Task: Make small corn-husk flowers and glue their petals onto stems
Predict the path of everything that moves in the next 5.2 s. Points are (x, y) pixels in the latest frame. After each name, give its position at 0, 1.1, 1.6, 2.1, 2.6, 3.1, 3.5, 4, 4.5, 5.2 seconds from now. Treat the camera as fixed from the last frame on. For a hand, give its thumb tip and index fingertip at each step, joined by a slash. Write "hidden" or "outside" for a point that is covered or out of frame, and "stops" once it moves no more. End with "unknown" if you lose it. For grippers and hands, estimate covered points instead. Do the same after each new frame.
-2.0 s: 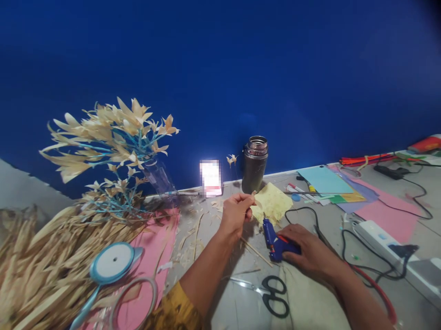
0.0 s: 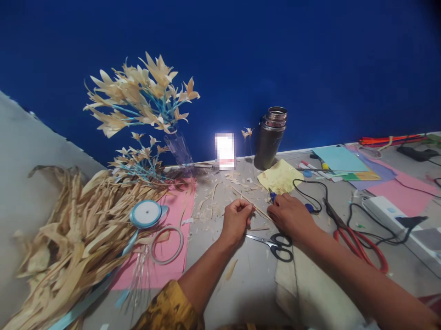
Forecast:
small corn-husk flower piece: (251, 206) (256, 207) (261, 211) (261, 211) (259, 206) (260, 207) (258, 207) (261, 208) stops
left hand: (254, 205)/(252, 210) (260, 207)/(256, 214) (260, 207)/(258, 218) (264, 209)/(261, 213) (260, 207)/(260, 212) (265, 210)/(265, 217) (259, 208)/(260, 212) (265, 210)/(264, 217) (267, 213)/(265, 220) (266, 216)/(261, 219)
right hand: (271, 209)/(274, 215) (266, 204)/(265, 205) (264, 205)/(262, 207) (261, 207)/(261, 207) (266, 209)/(264, 209) (264, 208)/(262, 211) (272, 203)/(274, 205) (271, 209)/(272, 210) (268, 210)/(268, 217) (281, 200)/(282, 217)

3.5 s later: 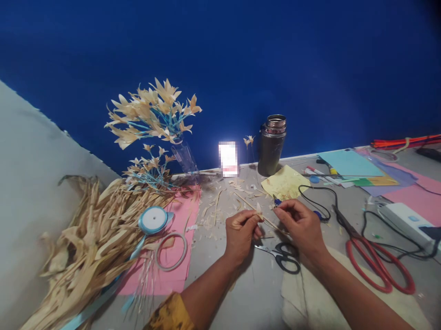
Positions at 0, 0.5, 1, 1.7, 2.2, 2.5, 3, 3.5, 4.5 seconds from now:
small corn-husk flower piece: (260, 214) (263, 214) (267, 214) (264, 214) (265, 217) (268, 219) (267, 217) (269, 216) (261, 213)
left hand: (261, 215)/(263, 219) (266, 216)/(266, 224) (269, 219)/(267, 227) (266, 222)/(263, 226) (269, 220)/(268, 225) (269, 223)/(271, 227) (270, 221)/(272, 227) (271, 223)/(268, 218) (264, 219)/(258, 220)
right hand: (274, 209)/(277, 212) (272, 216)/(274, 217) (270, 217)/(270, 224) (282, 206)/(285, 224) (269, 223)/(268, 219) (271, 223)/(270, 223) (270, 222)/(269, 222) (269, 221)/(272, 221) (271, 217)/(276, 224)

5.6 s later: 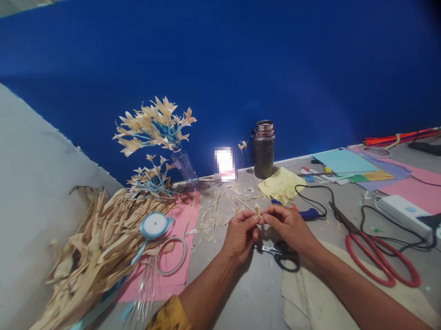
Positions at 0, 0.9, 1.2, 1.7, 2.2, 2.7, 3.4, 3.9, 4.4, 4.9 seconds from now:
small black-handled scissors: (275, 251) (275, 251) (275, 251) (273, 255) (276, 234) (254, 226) (256, 226) (257, 229) (258, 232) (261, 233)
small corn-husk flower piece: (258, 213) (259, 215) (261, 218) (236, 216) (221, 217) (226, 215) (230, 217) (231, 218) (234, 221) (235, 223)
left hand: (261, 217)/(256, 217) (264, 220)/(260, 221) (265, 219)/(259, 221) (238, 214)/(234, 221) (222, 217)/(220, 222) (231, 216)/(225, 222) (235, 217)/(229, 223) (236, 219)/(231, 224) (239, 224)/(234, 230) (240, 225)/(235, 232)
right hand: (264, 215)/(262, 221) (266, 217)/(266, 224) (266, 219)/(266, 225) (292, 260)/(285, 259) (281, 239)/(276, 232) (255, 236)/(262, 234) (254, 236)/(268, 239) (256, 236)/(269, 242) (258, 237)/(272, 245) (257, 239)/(275, 247)

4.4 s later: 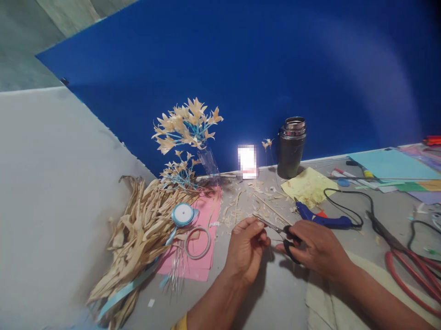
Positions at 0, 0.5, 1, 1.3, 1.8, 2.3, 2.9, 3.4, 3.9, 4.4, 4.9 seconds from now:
small black-handled scissors: (283, 233) (286, 235) (298, 244) (297, 249) (295, 250) (290, 255) stops
small corn-husk flower piece: (260, 221) (262, 223) (261, 226) (268, 237) (273, 232) (254, 215) (243, 209) (241, 208) (248, 215) (246, 216) (251, 218)
small corn-husk petal: hidden hidden hidden hidden hidden hidden (267, 189) (257, 203) (258, 225) stops
left hand: (266, 224)/(260, 229) (267, 226)/(261, 231) (265, 230)/(259, 230) (269, 237)/(269, 239) (275, 234)/(270, 231) (259, 217)/(255, 221) (245, 210)/(243, 213) (243, 211)/(240, 213) (251, 220)/(247, 220) (250, 219)/(245, 219) (253, 220)/(249, 220)
right hand: (282, 238)/(296, 248) (281, 240)/(300, 250) (307, 257)/(311, 254) (315, 264)/(311, 253) (317, 265)/(308, 255) (309, 242)/(310, 247) (268, 189)/(271, 191) (255, 201)/(261, 204) (259, 228)/(261, 224) (260, 228)/(261, 227) (257, 227)/(260, 230)

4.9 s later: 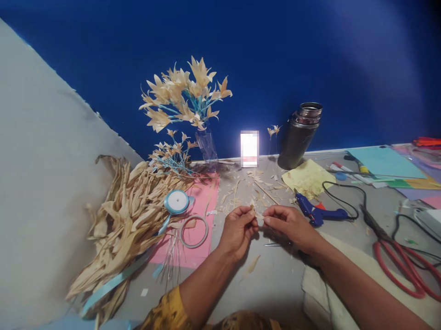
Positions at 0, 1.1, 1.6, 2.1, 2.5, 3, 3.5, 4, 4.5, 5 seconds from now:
blue hot glue gun: (313, 212) (313, 212) (313, 212) (313, 212) (313, 212) (311, 210) (316, 208) (332, 200) (331, 200) (325, 201)
small corn-husk flower piece: (255, 210) (262, 216) (264, 213) (258, 207) (263, 205) (281, 174) (287, 170) (295, 173) stops
small corn-husk petal: (260, 219) (265, 220) (268, 221) (269, 214) (270, 212) (285, 179) (290, 176) hidden hidden hidden
left hand: (259, 212)/(252, 211) (259, 217)/(262, 218) (268, 215)/(262, 217) (264, 213)/(255, 213) (269, 210)/(260, 211) (286, 175)/(278, 177) (290, 169)/(281, 171) (301, 173)/(293, 175) stops
right hand: (262, 219)/(262, 222) (267, 212)/(266, 217) (266, 214)/(271, 221) (273, 209)/(277, 217) (273, 206)/(276, 216) (340, 220)/(322, 202) (331, 218)/(318, 203) (328, 205)/(323, 205) (325, 205)/(321, 206) (323, 206)/(320, 209)

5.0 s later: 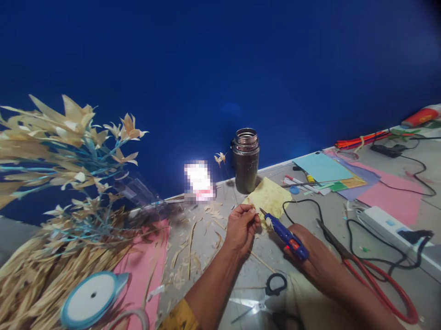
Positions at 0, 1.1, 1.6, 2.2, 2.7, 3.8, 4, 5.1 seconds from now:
blue hot glue gun: (287, 237) (285, 236) (283, 241) (287, 258) stops
small corn-husk flower piece: (255, 209) (255, 210) (256, 210) (264, 224) (265, 225) (274, 229) stops
left hand: (258, 210)/(251, 210) (258, 209)/(250, 210) (259, 210)/(251, 209) (267, 221)/(261, 221) (269, 226)/(263, 226) (279, 232)/(274, 233) (280, 232)/(275, 233) (267, 230)/(273, 233)
right hand: (287, 245)/(286, 247) (287, 244)/(285, 247) (300, 253)/(282, 237) (273, 224)/(269, 226) (282, 216)/(282, 221) (275, 219)/(276, 223) (275, 219)/(276, 223) (277, 229)/(279, 233)

